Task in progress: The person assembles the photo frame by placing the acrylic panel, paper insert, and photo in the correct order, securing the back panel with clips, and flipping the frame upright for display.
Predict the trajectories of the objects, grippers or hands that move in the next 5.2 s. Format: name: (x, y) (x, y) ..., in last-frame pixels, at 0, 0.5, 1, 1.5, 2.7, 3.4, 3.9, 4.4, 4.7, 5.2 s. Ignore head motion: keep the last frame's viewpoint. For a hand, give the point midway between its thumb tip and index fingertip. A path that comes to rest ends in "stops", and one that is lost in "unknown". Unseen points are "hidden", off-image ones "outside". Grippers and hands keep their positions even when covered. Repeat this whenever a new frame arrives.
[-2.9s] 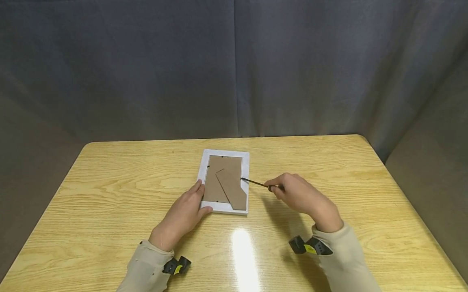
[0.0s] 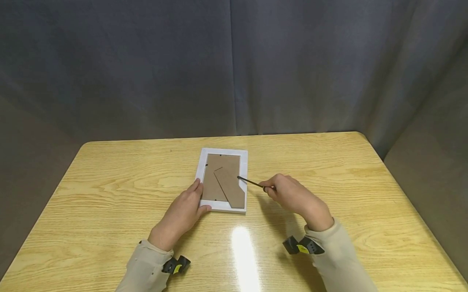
black and yellow screwdriver: (266, 187) (266, 188) (269, 183) (265, 183) (259, 190) (258, 201) stops
right hand: (261, 185) (261, 185) (264, 180) (260, 181) (254, 188) (254, 200) stops

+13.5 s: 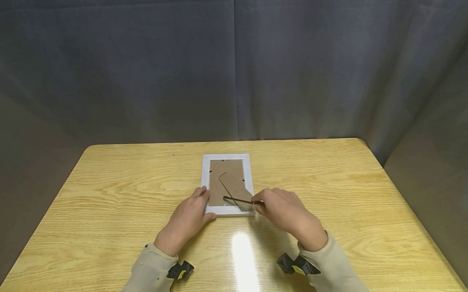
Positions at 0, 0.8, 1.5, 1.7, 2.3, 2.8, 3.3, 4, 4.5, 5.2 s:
black and yellow screwdriver: (257, 203) (254, 198) (254, 194) (257, 193) (271, 189) (286, 184) (300, 184) (313, 185) (318, 186) (319, 187)
right hand: (252, 203) (251, 199) (251, 196) (254, 193) (268, 188) (282, 184) (294, 182) (306, 183) (312, 184) (311, 182)

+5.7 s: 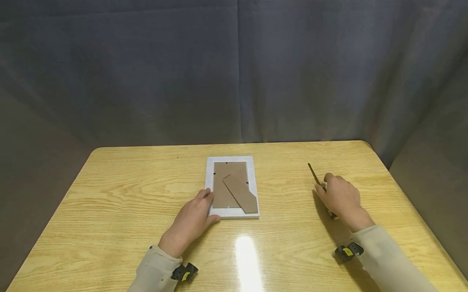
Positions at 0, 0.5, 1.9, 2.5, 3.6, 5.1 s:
white photo frame with brown backing: (231, 186) (231, 186) (231, 186) (231, 186) (230, 185) (230, 171)
left hand: (219, 202) (220, 201) (217, 197) (217, 195) (214, 198) (212, 177)
right hand: (316, 182) (292, 178) (251, 187) (253, 195) (252, 197) (253, 187)

